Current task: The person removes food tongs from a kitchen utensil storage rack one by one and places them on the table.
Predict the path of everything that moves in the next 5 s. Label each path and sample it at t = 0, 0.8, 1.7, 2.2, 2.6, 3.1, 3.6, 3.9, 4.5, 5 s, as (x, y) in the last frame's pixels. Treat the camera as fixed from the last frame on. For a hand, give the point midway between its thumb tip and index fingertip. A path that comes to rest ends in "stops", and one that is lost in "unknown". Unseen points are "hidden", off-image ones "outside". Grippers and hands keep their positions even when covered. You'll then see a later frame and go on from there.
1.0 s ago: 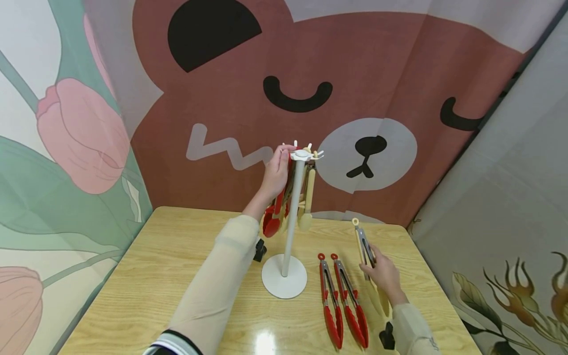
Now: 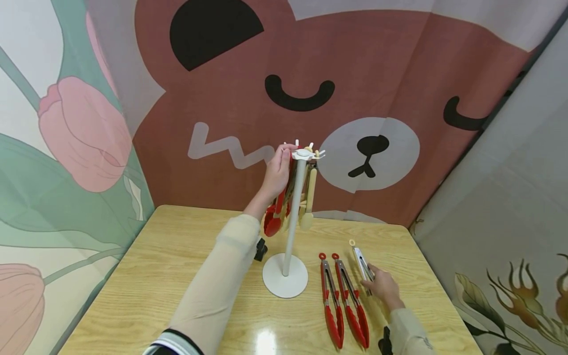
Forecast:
beige and steel tongs: (368, 282) (365, 290) stops
right hand: (368, 274) (366, 281) (365, 284) (364, 284) (365, 283) (365, 272) (361, 262) (356, 253) (351, 238) (347, 229)

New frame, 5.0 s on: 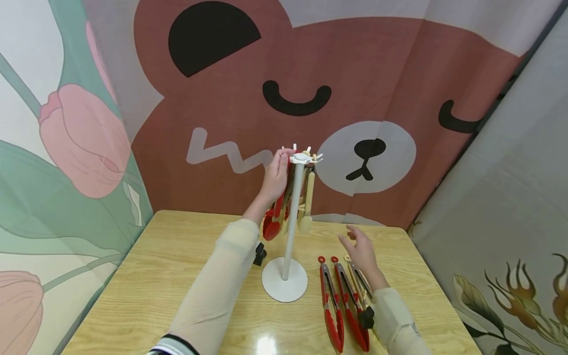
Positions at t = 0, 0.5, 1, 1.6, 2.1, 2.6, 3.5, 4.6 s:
right hand: (346, 231) (342, 225) (337, 218) (331, 212) (325, 205) (322, 200) (313, 196) (309, 192)

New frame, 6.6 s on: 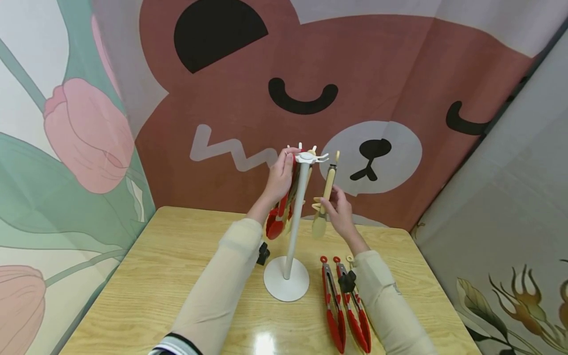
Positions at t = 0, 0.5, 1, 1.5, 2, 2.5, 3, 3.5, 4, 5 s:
beige and steel tongs: (327, 197) (330, 200) (333, 202) (339, 207) (349, 216) (354, 228) (357, 242) (359, 253) (361, 255) (368, 250)
right hand: (327, 192) (331, 194) (334, 196) (340, 199) (350, 206) (360, 214) (363, 221) (356, 239) (358, 244) (365, 247)

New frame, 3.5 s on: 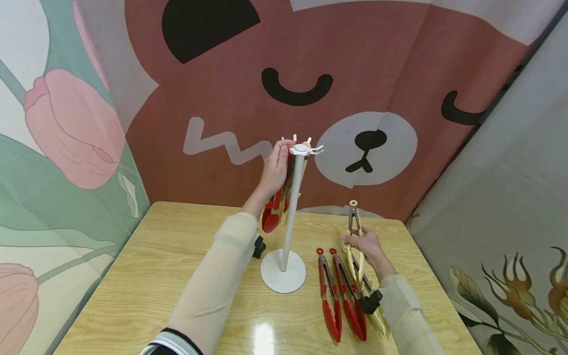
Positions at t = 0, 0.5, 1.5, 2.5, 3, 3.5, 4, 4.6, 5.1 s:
beige and steel tongs: (355, 246) (357, 247) (364, 243) (374, 254) (380, 261) (383, 269) (386, 276) (383, 283) (383, 287)
right hand: (352, 232) (353, 237) (360, 239) (373, 252) (379, 258) (384, 266) (387, 274) (387, 284) (388, 290)

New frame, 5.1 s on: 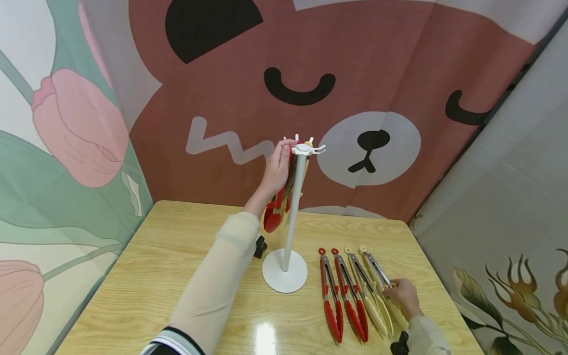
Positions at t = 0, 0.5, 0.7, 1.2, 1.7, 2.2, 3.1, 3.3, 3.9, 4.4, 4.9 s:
left hand: (296, 144) (296, 144) (296, 144) (296, 144) (291, 143) (285, 161) (263, 215) (261, 222) (261, 237) (259, 244) (260, 247)
right hand: (390, 290) (390, 291) (389, 290) (388, 290) (387, 283) (386, 280) (388, 268) (387, 263) (375, 246) (363, 231) (356, 213)

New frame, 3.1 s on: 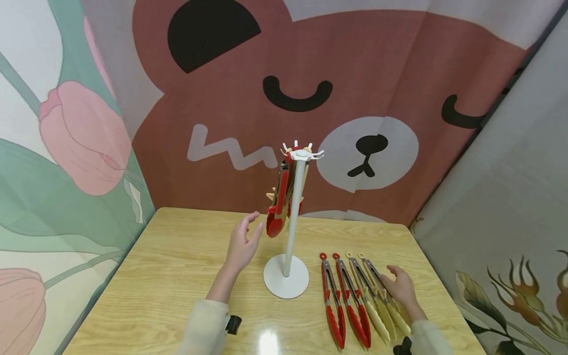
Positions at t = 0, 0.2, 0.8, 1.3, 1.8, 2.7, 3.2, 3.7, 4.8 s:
left hand: (264, 219) (262, 225) (261, 241) (260, 248) (260, 250) (262, 254) unknown
right hand: (388, 271) (387, 265) (375, 248) (363, 233) (356, 215) (340, 186) (330, 167) (318, 155) (303, 153)

